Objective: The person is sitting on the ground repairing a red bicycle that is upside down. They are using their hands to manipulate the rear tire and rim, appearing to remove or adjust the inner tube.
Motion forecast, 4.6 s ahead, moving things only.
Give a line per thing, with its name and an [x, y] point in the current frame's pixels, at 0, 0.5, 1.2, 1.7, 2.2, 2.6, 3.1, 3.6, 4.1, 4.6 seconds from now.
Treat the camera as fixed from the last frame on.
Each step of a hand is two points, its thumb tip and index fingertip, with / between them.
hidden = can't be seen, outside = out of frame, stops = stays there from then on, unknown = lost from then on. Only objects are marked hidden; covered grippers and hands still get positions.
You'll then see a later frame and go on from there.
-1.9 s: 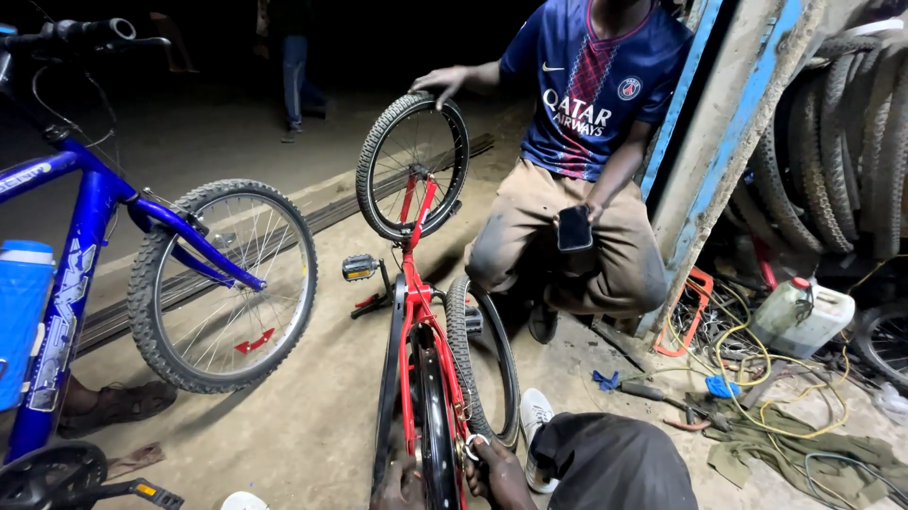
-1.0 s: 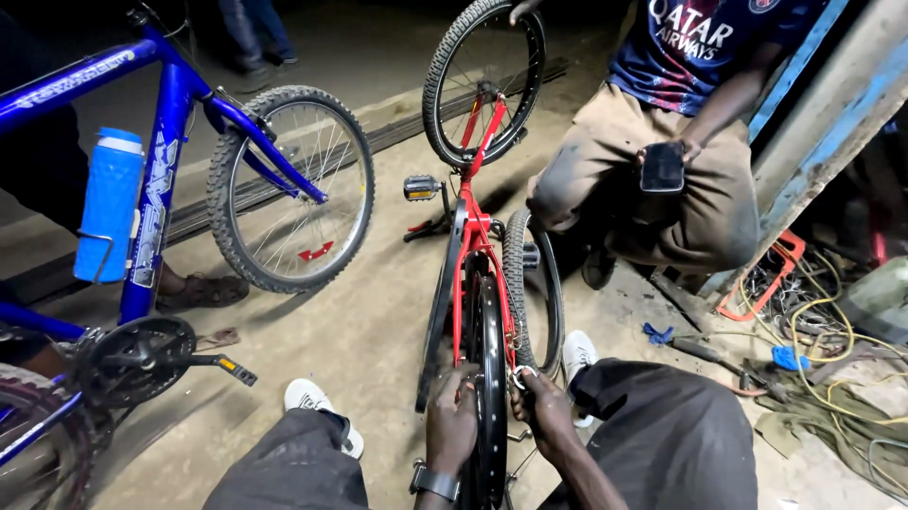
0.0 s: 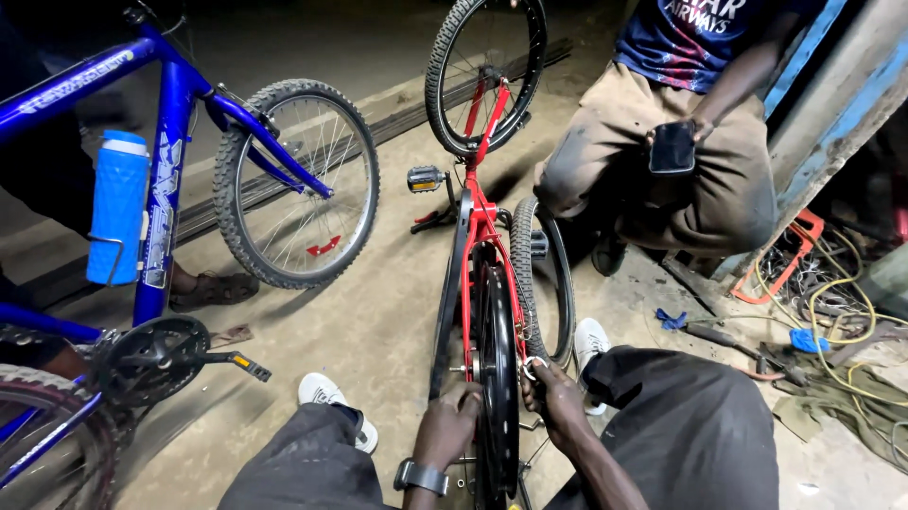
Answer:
left hand: [474, 399]/[484, 394] [490, 393]/[491, 386] [484, 420]/[490, 422] [486, 388]/[491, 384] [493, 400]/[492, 407] [482, 403]/[486, 402] [488, 378]/[488, 365] [493, 381]/[494, 372] [503, 384]/[501, 379] [479, 371]/[486, 352]

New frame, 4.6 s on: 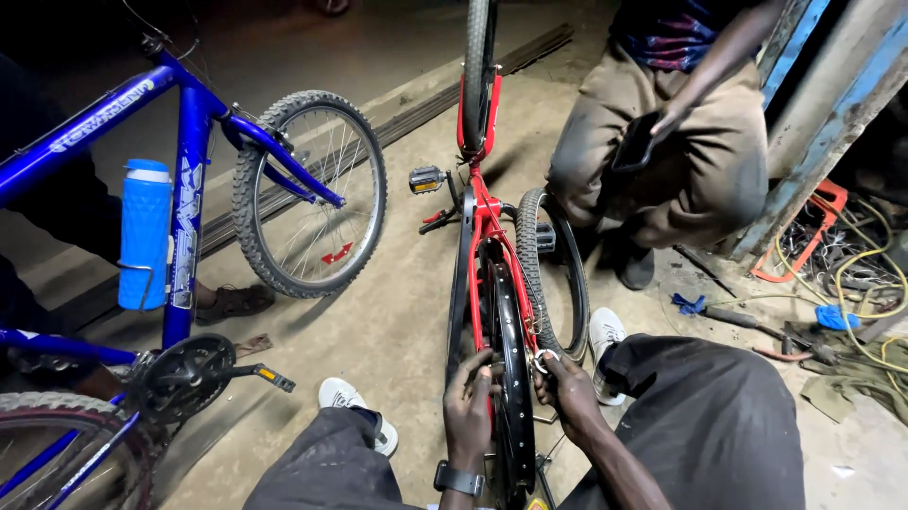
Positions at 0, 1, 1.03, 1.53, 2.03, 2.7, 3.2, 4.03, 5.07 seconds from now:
black bicycle wheel rim: [512, 377] [508, 382] [507, 382] [509, 381] [509, 371] [504, 372] [507, 365] [514, 347] [509, 368]
silver ring spoke wrench: [545, 361] [555, 355] [555, 355] [557, 352] [563, 348] [561, 347] [563, 347] [560, 348] [551, 338]
left hand: [487, 370]/[493, 350] [484, 415]/[490, 412] [485, 414]/[491, 412] [489, 407]/[508, 425] [493, 398]/[508, 432] [504, 434]/[506, 420] [494, 396]/[503, 411] [497, 340]/[497, 340] unknown
right hand: [546, 356]/[540, 362] [556, 351]/[552, 352] [555, 351]/[552, 350] [558, 350]/[552, 356] [562, 343]/[557, 352] [561, 342]/[556, 352] [561, 341]/[555, 351] [561, 345]/[553, 352] [555, 329]/[546, 347]

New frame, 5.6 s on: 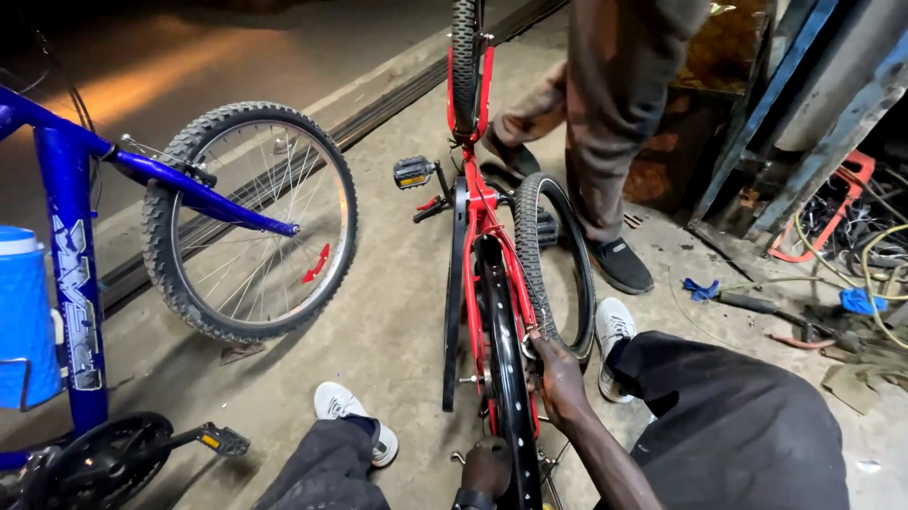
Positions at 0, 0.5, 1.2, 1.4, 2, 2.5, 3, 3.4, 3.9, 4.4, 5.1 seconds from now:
black bicycle wheel rim: [508, 385] [508, 382] [508, 386] [508, 388] [511, 388] [508, 389] [509, 391] [511, 391] [510, 389] [506, 385] [530, 367]
silver ring spoke wrench: [531, 346] [538, 355] [538, 360] [538, 361] [537, 365] [539, 365] [536, 365] [537, 366] [538, 359] [538, 349] [549, 342]
left hand: [505, 451]/[510, 451] [487, 407]/[492, 401] [503, 413]/[508, 408] [505, 421]/[506, 410] [492, 422]/[499, 420] [495, 397]/[496, 389] [511, 406]/[502, 406] [513, 410]/[501, 403] [512, 416]/[500, 406] [508, 391]/[499, 363] [515, 376]/[512, 350]
right hand: [533, 335]/[528, 345] [541, 345]/[534, 357] [542, 349]/[536, 358] [541, 350]/[536, 360] [541, 353]/[535, 361] [543, 354]/[539, 365] [542, 354]/[538, 364] [542, 354]/[537, 363] [544, 351]/[533, 358] [546, 355]/[529, 334] [562, 349]/[540, 332]

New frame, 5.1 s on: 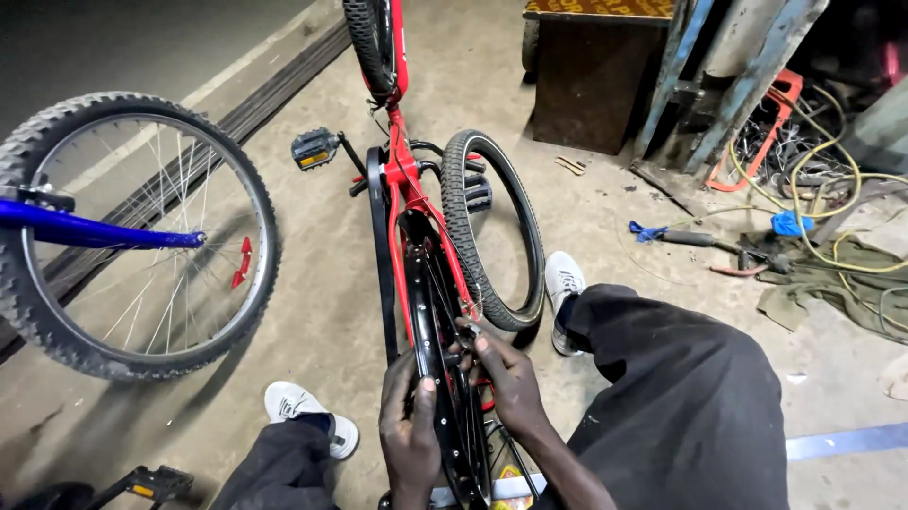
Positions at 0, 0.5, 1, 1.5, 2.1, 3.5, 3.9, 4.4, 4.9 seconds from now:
black bicycle wheel rim: [443, 368] [427, 373] [421, 374] [420, 373] [421, 383] [442, 378] stops
silver ring spoke wrench: [467, 333] [450, 333] [445, 333] [455, 326] [456, 341] [474, 333] stops
left hand: [425, 382]/[423, 351] [426, 399]/[418, 363] [421, 412]/[419, 364] [420, 410]/[413, 360] [410, 390]/[409, 343] [418, 373]/[425, 349] stops
right hand: [480, 340]/[459, 321] [455, 347]/[445, 317] [449, 344]/[440, 317] [461, 337]/[453, 314] [465, 350]/[456, 326] [492, 326]/[465, 331] [473, 354]/[471, 311] [470, 361]/[478, 308] [467, 360]/[473, 317]

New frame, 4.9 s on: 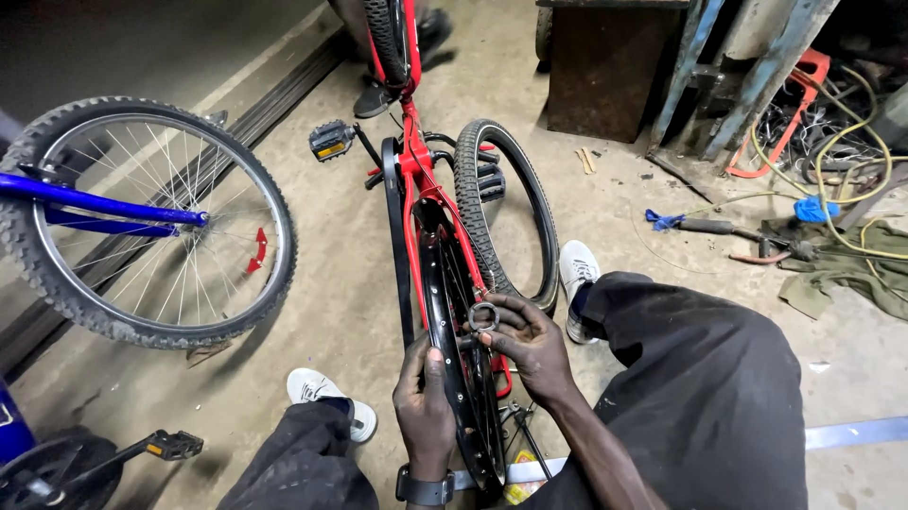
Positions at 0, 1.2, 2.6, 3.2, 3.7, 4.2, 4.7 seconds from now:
black bicycle wheel rim: [457, 358] [452, 357] [435, 369] [435, 370] [426, 372] [428, 370] [433, 369]
silver ring spoke wrench: [484, 317] [459, 334] [454, 329] hidden hidden hidden hidden
left hand: [433, 352]/[437, 328] [434, 355]/[443, 334] [425, 362]/[418, 339] [421, 366]/[434, 364] [416, 369]/[402, 342] [421, 371]/[423, 355] [423, 370]/[423, 356]
right hand: [481, 338]/[487, 298] [460, 339]/[463, 329] [452, 329]/[448, 318] [442, 362]/[448, 323] [454, 345]/[441, 333] [454, 328]/[457, 319] [453, 327]/[454, 324]

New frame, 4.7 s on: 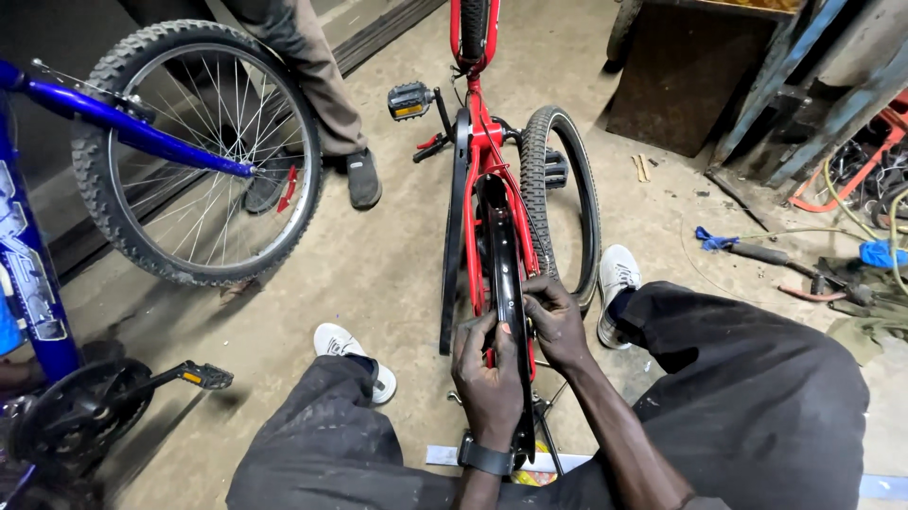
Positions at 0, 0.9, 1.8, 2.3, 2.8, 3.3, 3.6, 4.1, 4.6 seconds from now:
left hand: [500, 328]/[500, 314] [501, 327]/[495, 305] [497, 326]/[491, 306] [496, 320]/[492, 301] [494, 325]/[493, 301] [493, 333]/[495, 309] [495, 336]/[497, 312] stops
right hand: [520, 296]/[519, 294] [524, 301]/[514, 297] [516, 304]/[516, 300] [518, 316]/[500, 295] [521, 291]/[505, 286] [512, 295]/[516, 289] [514, 293]/[508, 291] [515, 299]/[507, 294] [521, 315]/[515, 304]

